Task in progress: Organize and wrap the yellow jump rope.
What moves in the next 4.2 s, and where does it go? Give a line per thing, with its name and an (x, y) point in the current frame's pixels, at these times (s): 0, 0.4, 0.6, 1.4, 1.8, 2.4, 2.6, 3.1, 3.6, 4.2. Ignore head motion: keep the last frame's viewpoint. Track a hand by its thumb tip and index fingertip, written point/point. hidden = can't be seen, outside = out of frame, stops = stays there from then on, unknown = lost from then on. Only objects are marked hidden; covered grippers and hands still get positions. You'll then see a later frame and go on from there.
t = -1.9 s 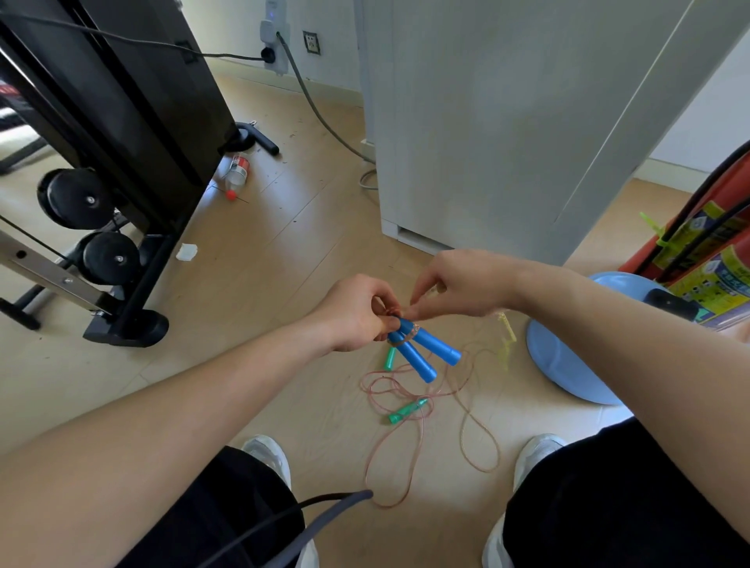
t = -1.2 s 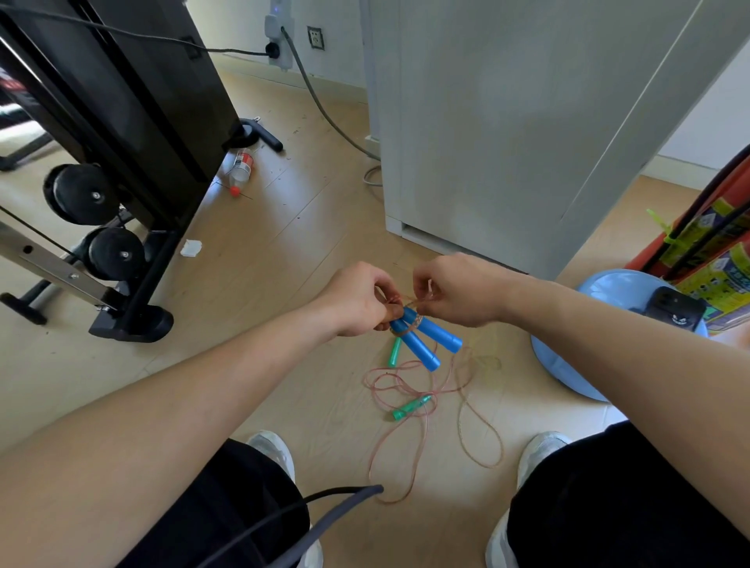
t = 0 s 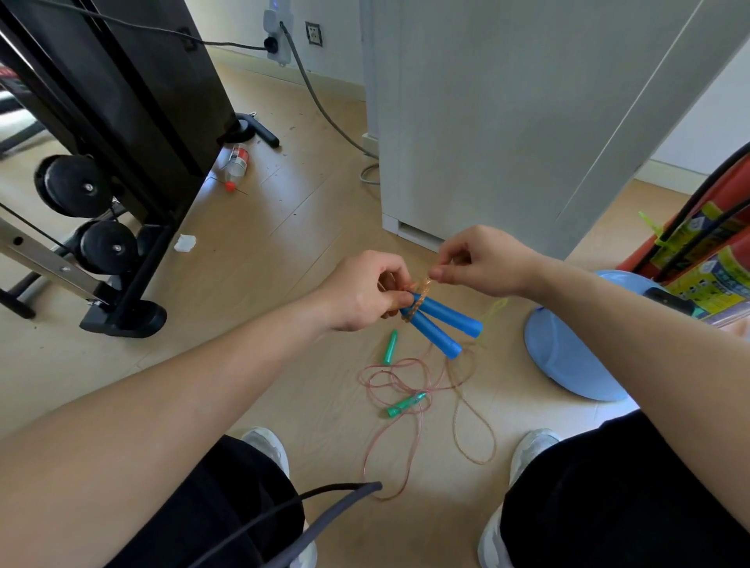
yellow jump rope with blue handles: (431, 316) (422, 260) (405, 235) (446, 301) (412, 239) (434, 289) (439, 282) (409, 246) (436, 291) (439, 306)
left hand: (408, 300)/(405, 295) (388, 256)/(387, 253) (372, 238)/(370, 239) (413, 280)/(413, 275) (375, 236)/(372, 238) (403, 268)/(401, 265) (402, 263)/(400, 262) (374, 235)/(371, 239) (406, 266)/(405, 265) (435, 310)/(429, 280)
right hand: (425, 273)/(440, 279) (443, 268)/(444, 288) (409, 290)/(398, 311) (444, 271)/(454, 271) (426, 279)/(427, 303) (441, 260)/(455, 268) (445, 256)/(455, 274) (414, 295)/(410, 308) (436, 278)/(455, 275) (431, 291)/(431, 299)

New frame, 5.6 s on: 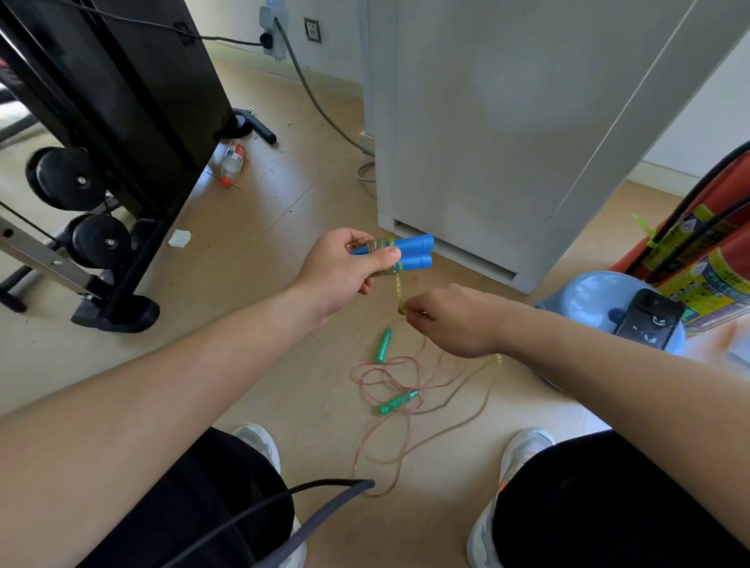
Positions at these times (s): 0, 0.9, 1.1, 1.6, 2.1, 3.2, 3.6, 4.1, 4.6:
yellow jump rope with blue handles: (391, 252) (423, 282) (427, 288) (431, 277) (399, 255) (416, 288) (408, 264) (387, 254) (412, 275)
left hand: (397, 252)/(377, 249) (417, 261)/(435, 252) (431, 291)/(442, 270) (428, 287)/(428, 249) (415, 259)/(390, 238) (421, 304)/(423, 276) (414, 272)/(411, 249) (402, 262)/(386, 240) (415, 290)/(427, 262)
right hand: (406, 310)/(428, 332) (420, 261)/(439, 268) (425, 267)/(442, 276) (446, 251)/(470, 276) (404, 295)/(408, 318) (427, 277)/(446, 284) (436, 269)/(437, 293) (404, 301)/(402, 314) (432, 265)/(449, 259)

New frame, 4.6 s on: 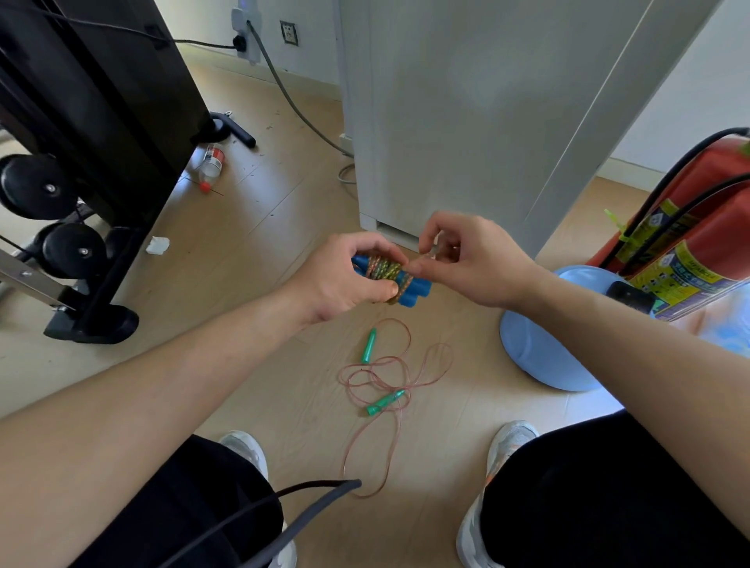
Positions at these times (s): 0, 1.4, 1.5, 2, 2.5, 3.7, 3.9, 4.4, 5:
yellow jump rope with blue handles: (389, 275) (372, 260) (374, 259) (375, 269) (379, 275) (382, 286) (380, 285) (372, 287) (371, 278)
left hand: (393, 290)/(404, 261) (395, 257)/(373, 242) (399, 259)/(375, 243) (396, 266)/(386, 240) (382, 251)/(401, 237) (396, 271)/(395, 276) (394, 269)/(395, 274) (385, 302)/(387, 276) (387, 289)/(366, 254)
right hand: (409, 264)/(425, 258) (394, 272)/(393, 270) (396, 267)/(400, 272) (397, 271)/(411, 266) (399, 264)/(404, 266) (401, 270)/(403, 275) (397, 271)/(397, 278) (398, 280)/(391, 284) (391, 289)/(380, 295)

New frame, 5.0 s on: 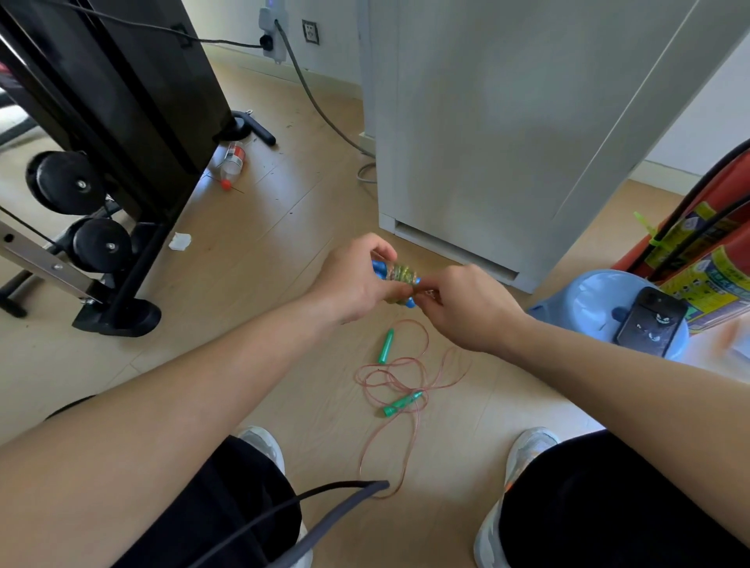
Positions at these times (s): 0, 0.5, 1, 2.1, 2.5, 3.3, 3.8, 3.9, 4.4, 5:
yellow jump rope with blue handles: (398, 279) (397, 275) (404, 290) (421, 305) (410, 298) (409, 293) (403, 286) (401, 284) (400, 275) (402, 274)
left hand: (414, 291)/(393, 255) (412, 260)/(400, 233) (418, 275)/(410, 254) (431, 283)/(449, 275) (448, 279)/(441, 263) (450, 271)/(436, 256) (442, 261)/(426, 249) (441, 258)/(424, 247) (434, 255)/(417, 238) (438, 253)/(423, 237)
right hand: (419, 290)/(407, 297) (420, 296)/(398, 307) (443, 309)/(425, 330) (443, 224)/(447, 263) (427, 245)/(438, 244) (443, 218)/(422, 245) (435, 226)/(414, 256) (440, 225)/(431, 262) (440, 236)/(434, 236) (443, 237)/(437, 233)

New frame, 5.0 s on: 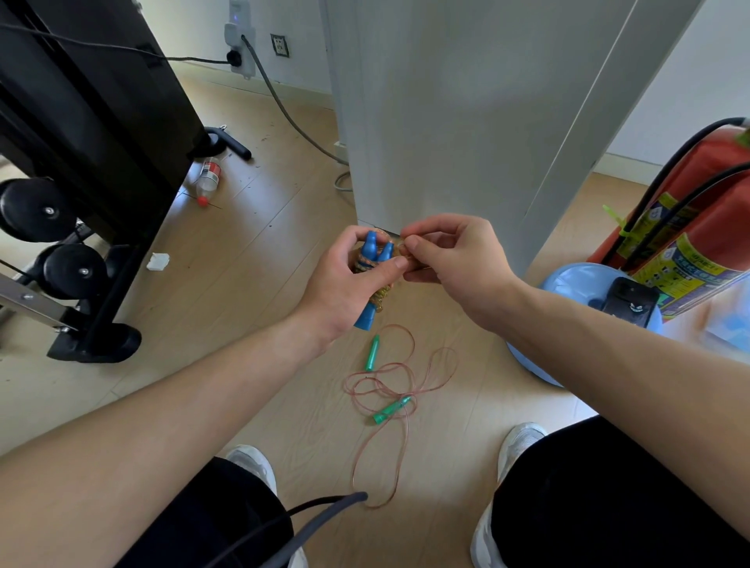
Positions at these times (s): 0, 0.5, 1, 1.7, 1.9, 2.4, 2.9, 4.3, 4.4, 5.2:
yellow jump rope with blue handles: (371, 282) (373, 290) (376, 289) (385, 297) (389, 298) (398, 301) (409, 297) (408, 311) (415, 311) (414, 312)
left hand: (405, 259)/(389, 245) (387, 258)/(391, 255) (370, 249)/(390, 252) (375, 257)/(398, 257) (373, 257)/(399, 262) (402, 272)/(395, 259) (392, 273)/(389, 262) (392, 283)/(400, 280) (382, 283)/(405, 278) (384, 285)/(406, 277)
right hand: (410, 243)/(404, 240) (400, 259)/(400, 254) (405, 256)/(401, 256) (410, 252)/(404, 254) (411, 254)/(405, 254) (410, 250)/(408, 252) (413, 248)/(408, 249) (408, 270)/(406, 273) (412, 266)/(409, 270) (412, 278)/(419, 278)

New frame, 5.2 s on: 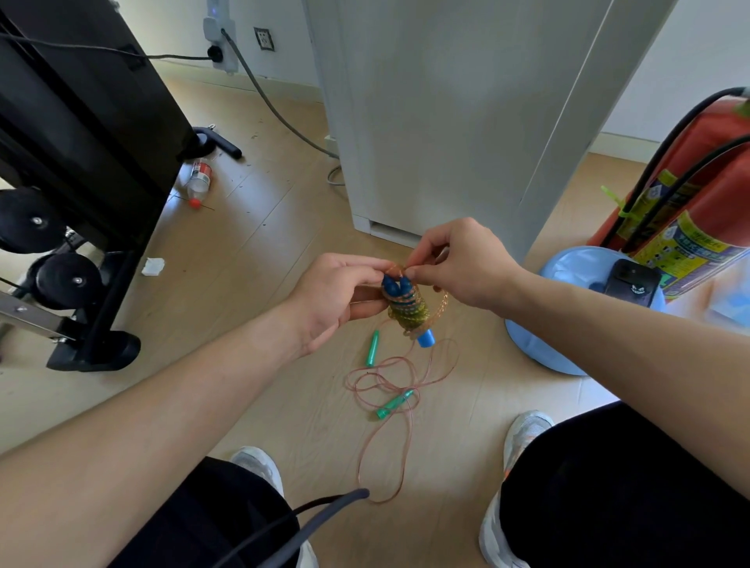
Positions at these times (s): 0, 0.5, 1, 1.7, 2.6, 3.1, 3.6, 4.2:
yellow jump rope with blue handles: (408, 307) (406, 319) (402, 320) (404, 330) (399, 310) (404, 315) (401, 336) (419, 334)
left hand: (376, 280)/(398, 271) (381, 285)/(405, 282) (395, 289)/(406, 280) (394, 298)/(401, 291) (369, 271)/(396, 268) (381, 281)/(389, 269) (389, 296)/(393, 301) (384, 283)/(396, 290)
right hand: (404, 272)/(411, 271) (409, 291)/(416, 285) (406, 290)/(413, 278) (408, 296)/(414, 283) (402, 279)/(404, 274) (408, 281)/(413, 269) (409, 294)/(399, 283) (382, 306)/(399, 288)

